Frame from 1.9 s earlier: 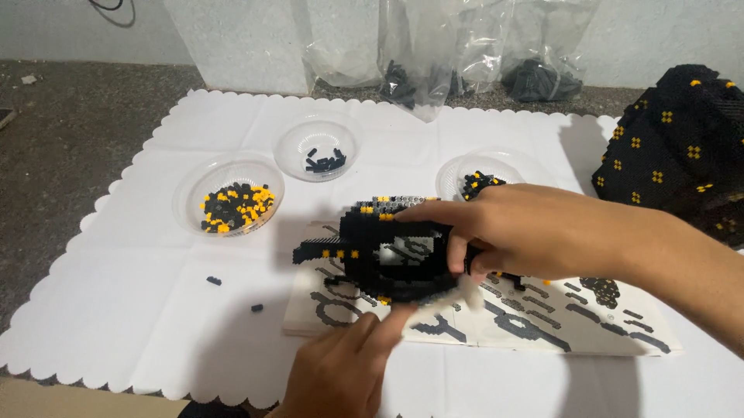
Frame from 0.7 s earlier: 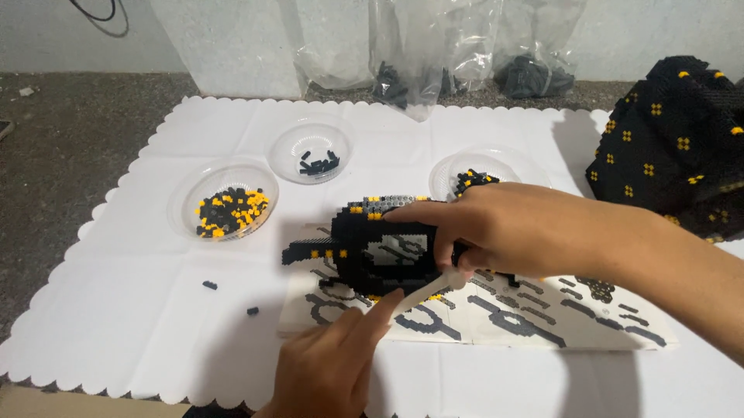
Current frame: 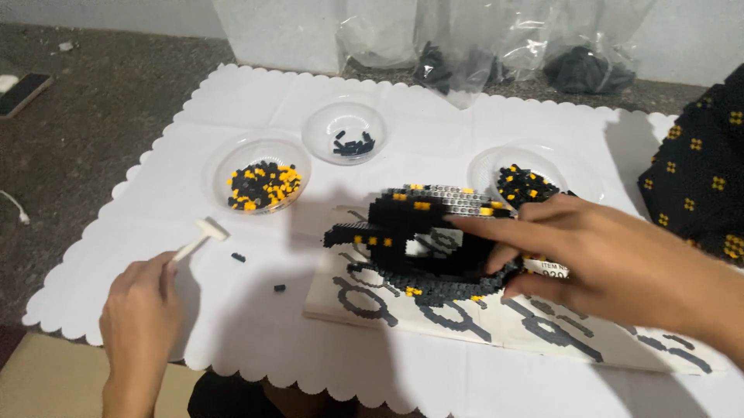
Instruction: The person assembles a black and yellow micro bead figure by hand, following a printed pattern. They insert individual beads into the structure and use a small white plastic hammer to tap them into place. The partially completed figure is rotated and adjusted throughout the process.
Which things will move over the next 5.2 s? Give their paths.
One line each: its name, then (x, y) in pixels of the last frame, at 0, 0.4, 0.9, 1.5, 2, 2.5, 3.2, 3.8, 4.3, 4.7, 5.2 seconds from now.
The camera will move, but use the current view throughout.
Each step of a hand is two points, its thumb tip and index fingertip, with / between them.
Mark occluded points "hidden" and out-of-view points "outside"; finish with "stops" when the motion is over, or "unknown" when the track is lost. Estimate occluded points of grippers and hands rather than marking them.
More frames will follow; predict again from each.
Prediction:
black and yellow hollow bead figure with two arms: (430, 242) (435, 237) (445, 229) (445, 229) (445, 229) (445, 229) (445, 229) (445, 229) (445, 229) (435, 220) (445, 217)
narrow black and yellow bead strip: (543, 279) (543, 279) (543, 279) (550, 270) (641, 281) (543, 330) (543, 263) (571, 278) (597, 220) (558, 245) (560, 242)
small black bead brick: (238, 257) (242, 241) (246, 219) hidden hidden (291, 247) stops
left hand: (167, 273)/(175, 258) (243, 266)/(249, 243) (249, 221)/(240, 200) (286, 261)/(297, 251) (337, 258)/(349, 233) (498, 313)/(517, 300) (489, 241)/(531, 239) (583, 253)/(639, 239) (535, 231)/(573, 209) (504, 251)/(539, 250) (507, 247)/(536, 247)
right hand: (511, 288)/(455, 218) (508, 293)/(550, 186) (622, 219)/(561, 181) (561, 281)/(557, 266) (655, 302)/(616, 288) (587, 339)/(525, 299) (550, 282)/(562, 227) (521, 321)/(531, 281) (572, 291)/(567, 291) (552, 272)/(567, 235) (560, 262)/(565, 244)

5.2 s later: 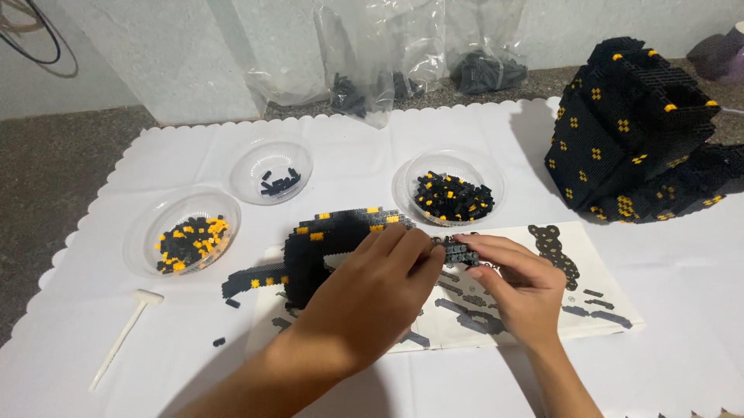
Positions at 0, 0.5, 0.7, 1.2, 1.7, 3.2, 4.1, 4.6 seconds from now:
black and yellow hollow bead figure with two arms: (345, 252) (339, 254) (347, 254) (349, 230) (344, 230) (336, 232) (350, 226) (361, 235)
small white plastic hammer: (127, 331) (127, 331) (127, 331) (127, 331) (127, 331) (130, 336) (441, 185) (416, 172)
narrow black and yellow bead strip: (456, 251) (457, 245) (451, 222) (419, 189) (416, 188) hidden hidden hidden
left hand: (405, 268)/(429, 262) (422, 258)/(434, 259) (386, 224)/(405, 242) (392, 170)/(399, 188) (395, 178)/(402, 187) (124, 344)/(117, 348) (409, 207)/(432, 183) (382, 186)/(408, 163)
right hand: (469, 266)/(469, 249) (464, 267)/(469, 238) (452, 235)/(459, 210) (431, 213)/(435, 189) (431, 214)/(439, 184) (432, 209)/(442, 185) (430, 216)/(446, 191) (428, 218)/(441, 186)

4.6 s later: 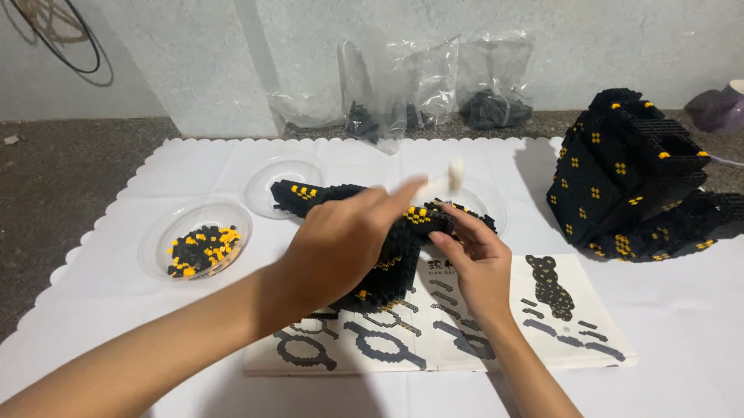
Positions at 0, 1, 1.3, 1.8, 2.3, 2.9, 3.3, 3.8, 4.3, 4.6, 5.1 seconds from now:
black and yellow hollow bead figure with two arms: (370, 246) (361, 249) (362, 248) (359, 246) (354, 246) (354, 247) (352, 246) (352, 250) (343, 257) (343, 260) (342, 266)
small white plastic hammer: (425, 190) (369, 183) (359, 201) (342, 174) (368, 169) (362, 164) (351, 168) (338, 169) (169, 324) (175, 318) (175, 318)
left hand: (393, 202)/(417, 183) (355, 207)/(375, 173) (343, 210)/(359, 195) (335, 186)/(351, 168) (385, 199)/(375, 196) (386, 195)/(376, 189) (378, 208)/(361, 201) (379, 202)/(361, 198) (174, 332)/(171, 321) (203, 333)/(237, 298) (210, 354)/(251, 314)
right hand: (431, 236)/(445, 208) (434, 241)/(445, 213) (435, 242)/(446, 214) (436, 242)/(447, 212) (427, 239)/(439, 206) (426, 237)/(438, 207) (428, 235)/(438, 203) (427, 230)/(440, 196) (386, 255)/(375, 193) (374, 273)/(363, 205) (385, 269)/(360, 233)

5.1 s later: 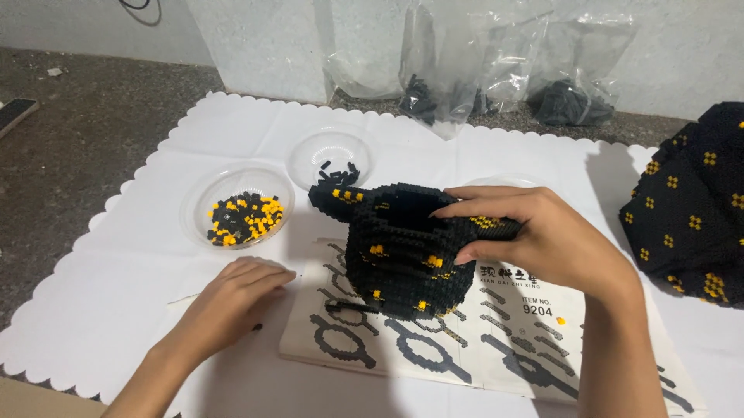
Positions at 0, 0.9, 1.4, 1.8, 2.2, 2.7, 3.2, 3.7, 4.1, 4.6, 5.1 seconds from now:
black and yellow hollow bead figure with two arms: (410, 250) (400, 266) (397, 259) stops
left hand: (248, 313)/(292, 279) (343, 319)/(368, 307) (449, 296)/(438, 291) (432, 292)/(440, 298) (427, 294)/(440, 301) (426, 296)/(442, 305) (434, 302)/(445, 309) (431, 301)/(441, 318) (437, 308)/(444, 316) stops
right hand: (459, 261)/(434, 217) (462, 299)/(450, 272) (463, 309)/(449, 296) (465, 308)/(445, 291) (464, 311)/(448, 289) (466, 311)/(449, 290) (471, 310)/(444, 289) (466, 311)/(447, 287) (466, 312)/(451, 300) stops

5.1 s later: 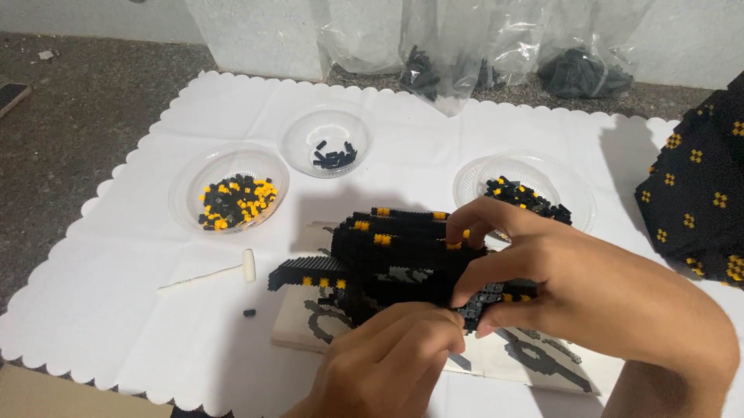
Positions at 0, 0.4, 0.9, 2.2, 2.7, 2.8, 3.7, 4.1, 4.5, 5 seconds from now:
left hand: (443, 337)/(451, 346) (444, 334)/(450, 344) (442, 328)/(451, 342) (444, 312)/(452, 310) (475, 315)/(466, 282) (476, 313)/(466, 281) (443, 291)/(458, 277) (441, 290)/(453, 265) (443, 292)/(451, 255) (443, 283)/(446, 244)
right hand: (477, 327)/(459, 316) (474, 326)/(461, 315) (475, 327)/(458, 314) (475, 319)/(457, 311) (467, 310)/(447, 248) (468, 308)/(448, 249) (466, 304)/(445, 237) (463, 299)/(446, 237) (461, 296)/(448, 239) (456, 299)/(450, 237)

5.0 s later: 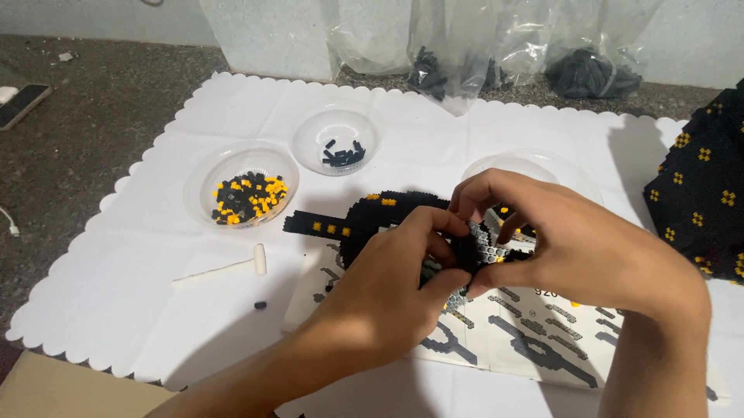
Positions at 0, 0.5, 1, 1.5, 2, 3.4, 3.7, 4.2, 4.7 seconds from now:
black and yellow hollow bead figure with two arms: (413, 246) (413, 249) (406, 247) (406, 246) (410, 247) (420, 238) (417, 237) (420, 234) (391, 227)
left hand: (457, 273)/(459, 236) (435, 274)/(451, 246) (450, 262)/(454, 244) (453, 262)/(456, 242) (444, 262)/(450, 243) (449, 261)/(427, 220) (440, 247)/(429, 212) (442, 236)/(433, 205) (412, 232)/(400, 200)
right hand: (469, 289)/(463, 230) (462, 298)/(468, 230) (458, 293)/(467, 233) (462, 294)/(465, 234) (460, 290)/(467, 229) (474, 236)/(464, 173) (466, 221)/(457, 182) (518, 235)/(569, 182) (502, 242)/(511, 216)

